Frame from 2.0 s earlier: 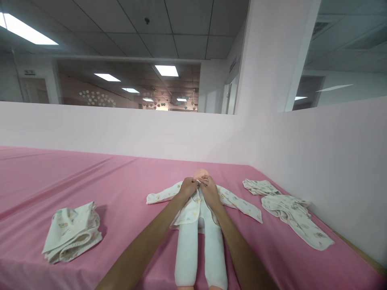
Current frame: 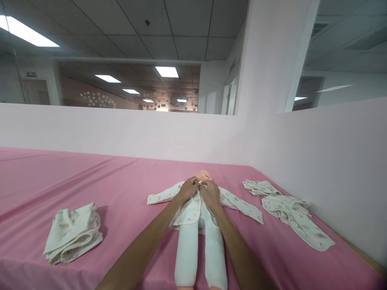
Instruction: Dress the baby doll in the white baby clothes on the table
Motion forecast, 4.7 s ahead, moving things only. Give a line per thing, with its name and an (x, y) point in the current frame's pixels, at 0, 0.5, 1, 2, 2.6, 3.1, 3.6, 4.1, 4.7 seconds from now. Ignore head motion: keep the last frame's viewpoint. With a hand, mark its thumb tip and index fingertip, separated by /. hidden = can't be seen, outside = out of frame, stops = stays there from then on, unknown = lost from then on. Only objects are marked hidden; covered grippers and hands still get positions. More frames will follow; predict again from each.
left hand: (199, 183)/(200, 185) (201, 181)/(199, 186) (201, 181)/(199, 186) (198, 186)/(200, 185) (197, 195)/(196, 196) (195, 190)/(193, 197) (195, 187)/(196, 193) (199, 189)/(200, 191) (196, 190)/(199, 189)
right hand: (202, 184)/(200, 184) (202, 184)/(201, 185) (202, 185)/(201, 185) (205, 186)/(202, 185) (208, 194)/(208, 195) (206, 190)/(205, 191) (206, 190)/(202, 190) (203, 187)/(201, 189) (202, 187)/(199, 188)

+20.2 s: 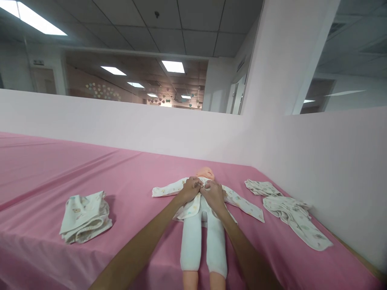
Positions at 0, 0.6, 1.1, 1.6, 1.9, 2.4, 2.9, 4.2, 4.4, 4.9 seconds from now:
left hand: (199, 186)/(203, 186) (201, 183)/(203, 187) (201, 183)/(204, 185) (200, 185)/(201, 185) (199, 202)/(201, 202) (198, 193)/(197, 198) (200, 189)/(200, 192) (200, 190)/(198, 196) stops
right hand: (203, 187)/(205, 191) (206, 186)/(204, 188) (208, 185)/(207, 188) (211, 186)/(208, 187) (210, 202)/(209, 201) (214, 196)/(212, 198) (208, 187)/(204, 190) (205, 191)/(202, 190) stops

